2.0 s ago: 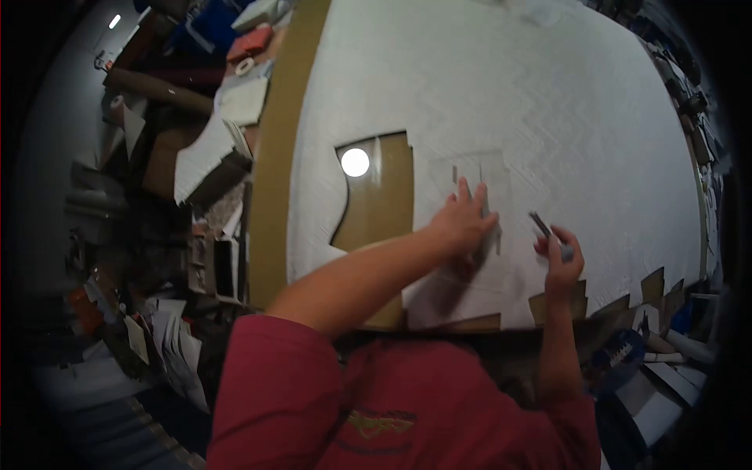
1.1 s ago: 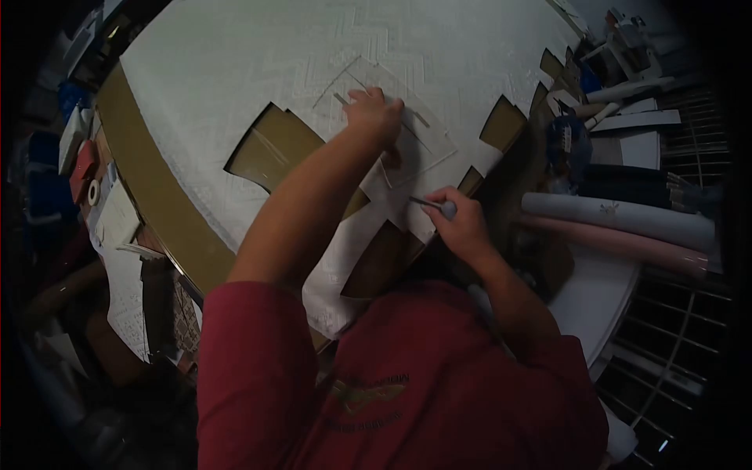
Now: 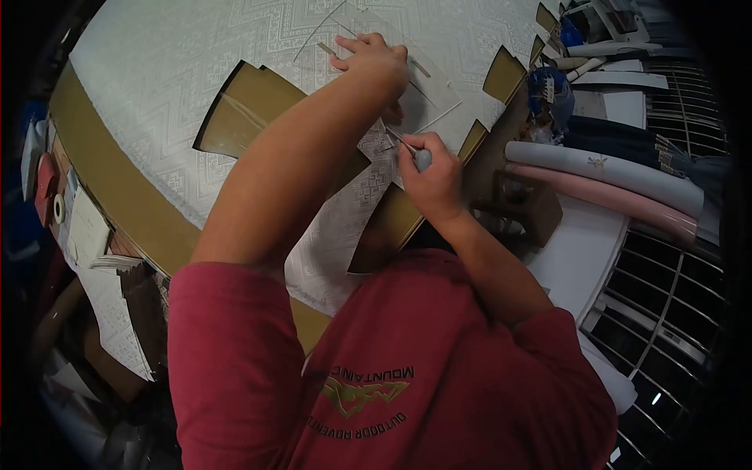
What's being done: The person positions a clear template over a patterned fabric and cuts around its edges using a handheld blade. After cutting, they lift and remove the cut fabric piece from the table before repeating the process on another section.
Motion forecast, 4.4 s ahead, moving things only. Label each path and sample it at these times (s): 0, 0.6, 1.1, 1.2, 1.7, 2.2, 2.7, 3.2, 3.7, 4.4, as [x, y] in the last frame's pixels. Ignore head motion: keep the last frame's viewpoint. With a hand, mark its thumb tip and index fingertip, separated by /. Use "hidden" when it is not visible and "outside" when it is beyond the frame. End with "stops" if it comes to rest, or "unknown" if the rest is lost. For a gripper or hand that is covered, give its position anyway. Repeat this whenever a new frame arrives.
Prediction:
clear plastic template: [409, 73] [409, 73] [409, 73] [409, 73] [409, 73] [409, 73] [423, 50] [458, 15] [465, 1] [465, 5]
gray-handled cutting blade: [409, 147] [388, 105] [368, 80] [347, 69] [360, 145] [494, 158] [460, 71] [478, 32] [487, 15] [488, 24]
cut white fabric piece: hidden hidden hidden hidden hidden hidden hidden hidden [371, 88] [331, 144]
left hand: [396, 115]/[382, 50] [371, 89]/[369, 37] [340, 64]/[321, 45] [339, 59]/[322, 44] [344, 68]/[323, 44] [403, 140]/[393, 121] [418, 130]/[399, 109] [423, 103]/[394, 94] [391, 85]/[351, 104] [310, 176]/[303, 192]
right hand: [401, 146]/[407, 140] [383, 106]/[388, 99] [363, 81]/[366, 73] [344, 70]/[347, 61] [362, 149]/[356, 135] [482, 161]/[486, 154] [459, 100]/[456, 81] [475, 64]/[472, 40] [479, 36]/[476, 12] [475, 44]/[475, 22]

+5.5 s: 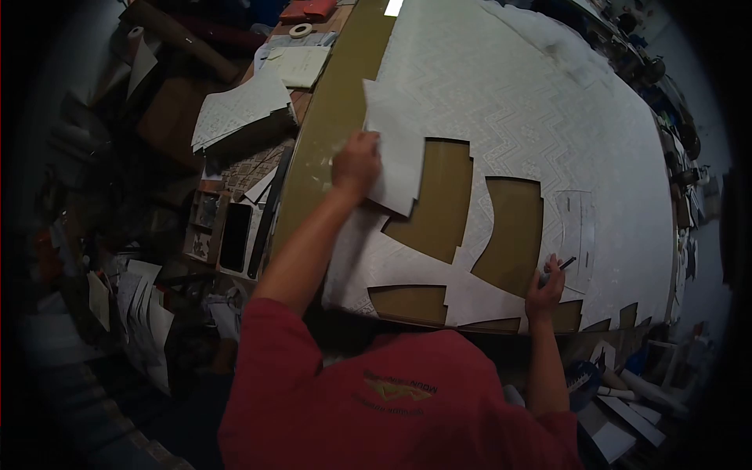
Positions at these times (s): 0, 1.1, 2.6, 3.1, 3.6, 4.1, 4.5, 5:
gray-handled cutting blade: [558, 269] [562, 272] [602, 281] [606, 279] stops
cut white fabric piece: [392, 147] [363, 137] stops
left hand: [375, 153]/[376, 143] [532, 272]/[538, 252] [553, 254]/[559, 225] [560, 249]/[568, 221] [562, 244]/[570, 215] stops
right hand: [539, 272]/[553, 255] [543, 275]/[555, 264] [586, 289]/[595, 279] [586, 292]/[600, 278] stops

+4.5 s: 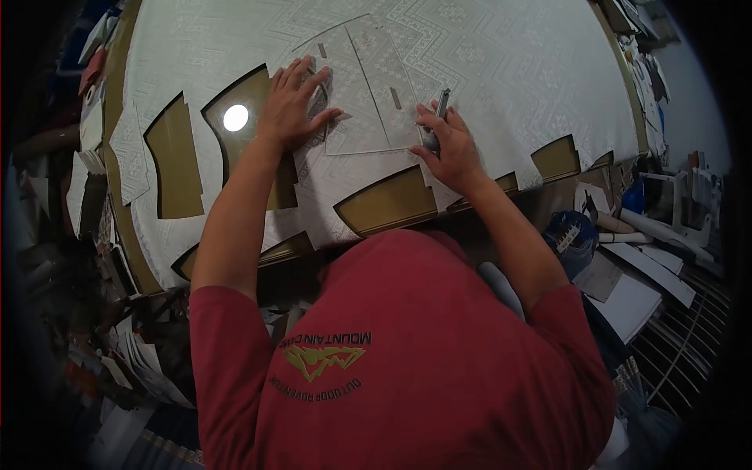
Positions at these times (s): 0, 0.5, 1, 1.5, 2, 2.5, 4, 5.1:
clear plastic template: [357, 87] [360, 83] [354, 77] stops
gray-handled cutting blade: [439, 117] [440, 115] [433, 107] [436, 106] [433, 107] hidden [428, 108] [426, 107]

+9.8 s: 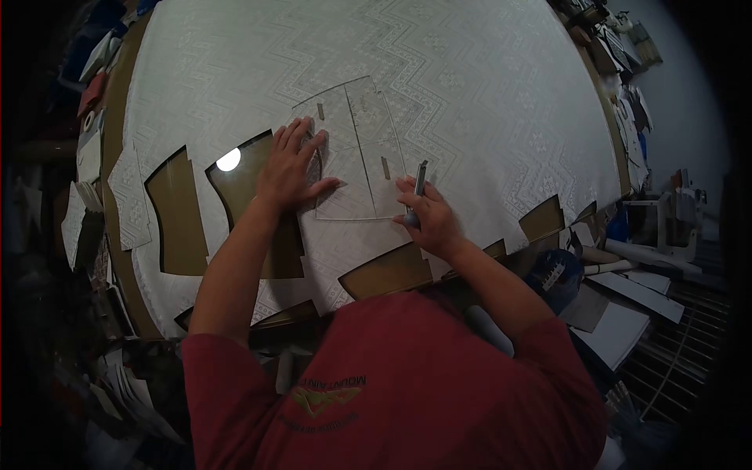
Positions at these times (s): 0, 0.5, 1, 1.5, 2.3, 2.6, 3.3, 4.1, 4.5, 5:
gray-handled cutting blade: [418, 190] [418, 190] [418, 191] [417, 190] [417, 193] [420, 192] [314, 259] [249, 242] stops
right hand: [397, 219]/[403, 200] [396, 218]/[403, 200] [397, 218]/[403, 199] [397, 218]/[402, 200] [398, 223]/[402, 203] [400, 216]/[402, 199] [322, 272]/[306, 264] [171, 287]/[154, 274] [132, 371]/[128, 363] [113, 356]/[111, 347]

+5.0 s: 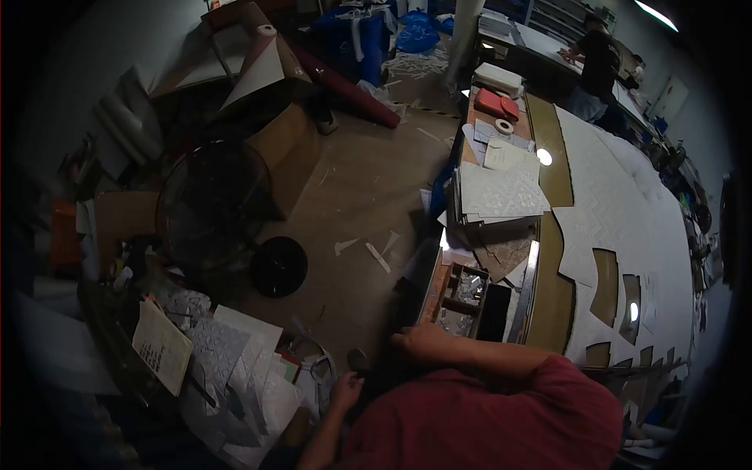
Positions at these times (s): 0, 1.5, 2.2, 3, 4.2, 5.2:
gray-handled cutting blade: [630, 320] [630, 320] [630, 318] [660, 354] [662, 334] [658, 328]
left hand: [362, 381]/[354, 378] [557, 426]/[557, 421] [626, 376]/[625, 376] [648, 328]/[650, 321] [645, 312]/[647, 296] [647, 312]/[650, 294]
right hand: [403, 354]/[398, 341] [581, 424]/[585, 421] [623, 335]/[629, 323] [661, 354]/[661, 350] [660, 335]/[664, 329] [653, 333]/[660, 322]

